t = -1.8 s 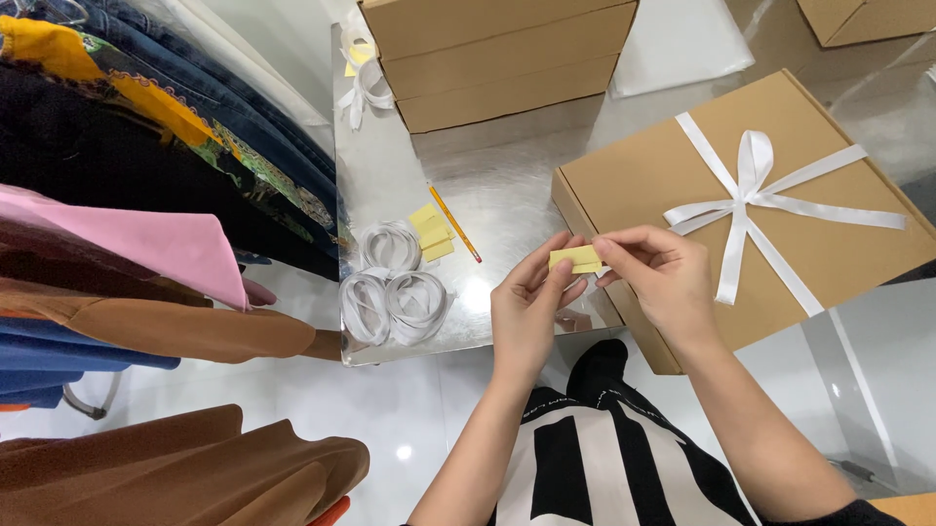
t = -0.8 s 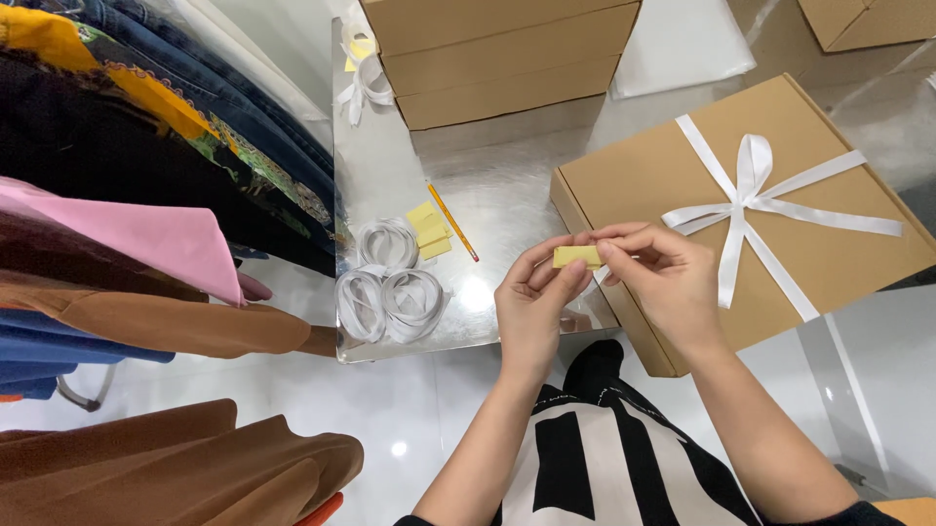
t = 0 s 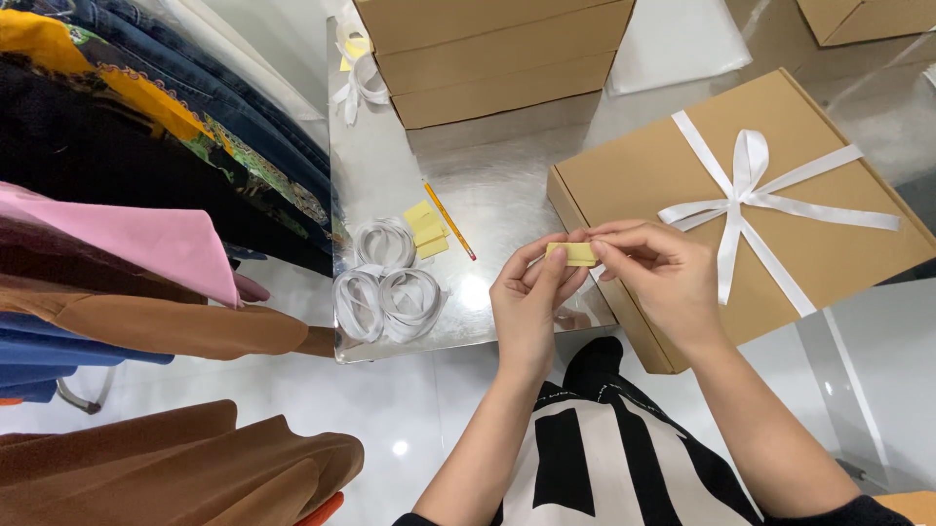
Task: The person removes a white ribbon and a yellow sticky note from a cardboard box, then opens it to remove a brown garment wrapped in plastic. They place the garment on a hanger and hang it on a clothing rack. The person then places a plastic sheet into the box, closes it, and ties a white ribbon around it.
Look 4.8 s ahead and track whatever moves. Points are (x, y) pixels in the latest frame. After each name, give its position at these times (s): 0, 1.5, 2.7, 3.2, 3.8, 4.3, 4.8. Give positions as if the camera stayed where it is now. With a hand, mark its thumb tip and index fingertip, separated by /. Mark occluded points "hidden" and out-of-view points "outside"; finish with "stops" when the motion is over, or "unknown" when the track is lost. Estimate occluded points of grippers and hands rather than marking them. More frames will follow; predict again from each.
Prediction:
yellow sticky note: (573, 254) (439, 290) (435, 259) stops
long white ribbon: (736, 200) (736, 200) (736, 200) (736, 200) (736, 200) (755, 214) (743, 265)
left hand: (561, 250)/(563, 237) (431, 285)/(436, 288) (402, 294)/(410, 286) (491, 284)/(495, 274) (739, 266)/(737, 260) (762, 296)/(747, 289) (621, 476)/(608, 465)
right hand: (592, 246)/(591, 240) (504, 249)/(508, 250) (446, 259)/(456, 254) (542, 230)/(542, 227) (775, 242)/(772, 235) (755, 255)/(762, 221) (751, 264)/(759, 227)

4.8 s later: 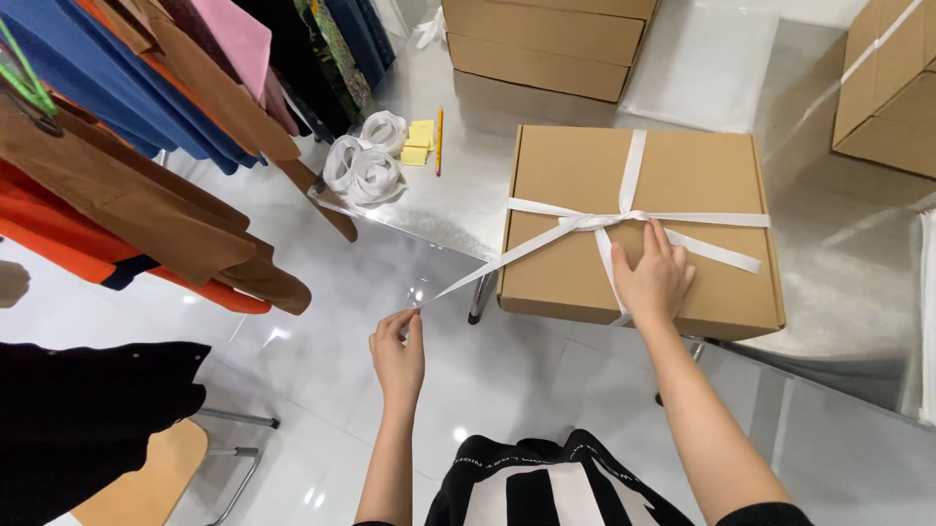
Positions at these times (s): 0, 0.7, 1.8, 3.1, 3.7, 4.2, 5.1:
long white ribbon: (588, 224) (652, 202) (612, 225) (674, 205) (687, 203) (687, 203) (694, 196)
left hand: (418, 320)/(419, 316) (504, 355)/(504, 343) (598, 374)/(593, 364) (502, 408)/(523, 407) (569, 377)/(590, 359) (668, 186)/(657, 171) (656, 58)/(661, 58)
right hand: (617, 248)/(645, 230) (777, 435)/(804, 423) (581, 402)/(590, 374) (655, 484)/(659, 474) (661, 375)/(657, 360) (717, 196)/(713, 183) (711, 177)/(699, 171)

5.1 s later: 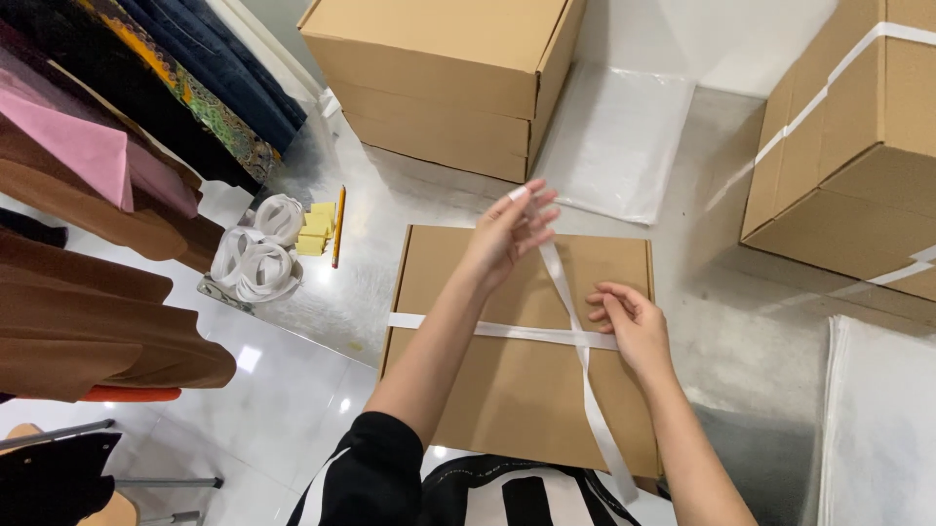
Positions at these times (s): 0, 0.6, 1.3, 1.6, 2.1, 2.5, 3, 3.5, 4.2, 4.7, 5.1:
flat brown cardboard box: (521, 345) (521, 345) (518, 339) (536, 349) (557, 406) (613, 491) (727, 513) (670, 348) (634, 367) stops
long white ribbon: (576, 336) (488, 330) (508, 339) (508, 339) (565, 377) (556, 399) (451, 354) (389, 353) (377, 485) outside outside
left hand: (528, 191)/(541, 181) (321, 191)/(322, 174) (395, 359)/(391, 340) (419, 408)/(410, 382) (524, 389)/(528, 350) (581, 394)/(569, 387) (428, 246)/(425, 262) (398, 280)/(395, 295) (389, 445)/(421, 460) outside outside
right hand: (607, 297)/(597, 286) (599, 302)/(592, 289) (568, 451)/(639, 494) (521, 435)/(532, 436) (598, 494)/(602, 490) outside outside (655, 425)/(661, 446) (527, 479)/(506, 457) outside outside

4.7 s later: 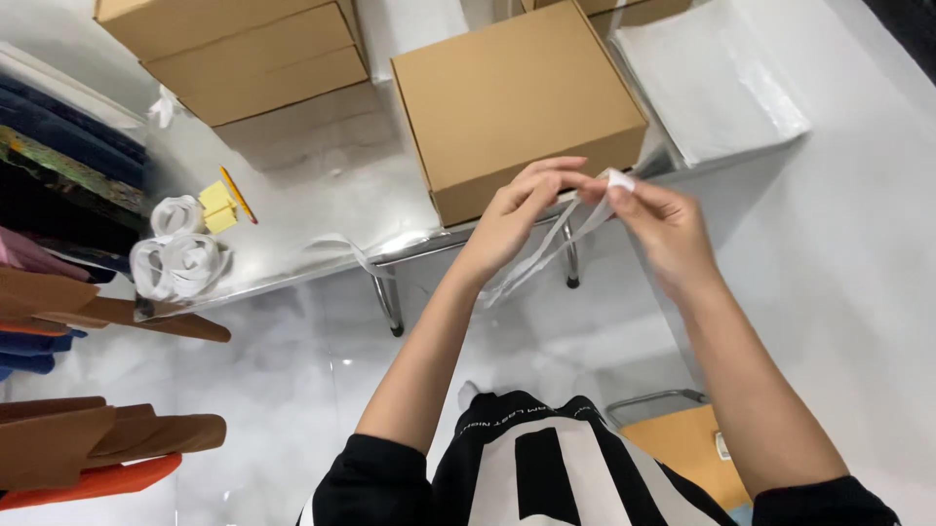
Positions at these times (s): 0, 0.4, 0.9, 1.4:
long white ribbon: (567, 231) (776, 248) (787, 290) (687, 254)
left hand: (559, 179)/(593, 180) (711, 286)/(726, 255) (760, 318)/(791, 275) (687, 264)/(715, 265)
right hand: (612, 188)/(592, 180) (880, 231)/(831, 226) (824, 269)/(793, 254) (755, 208)/(671, 204)

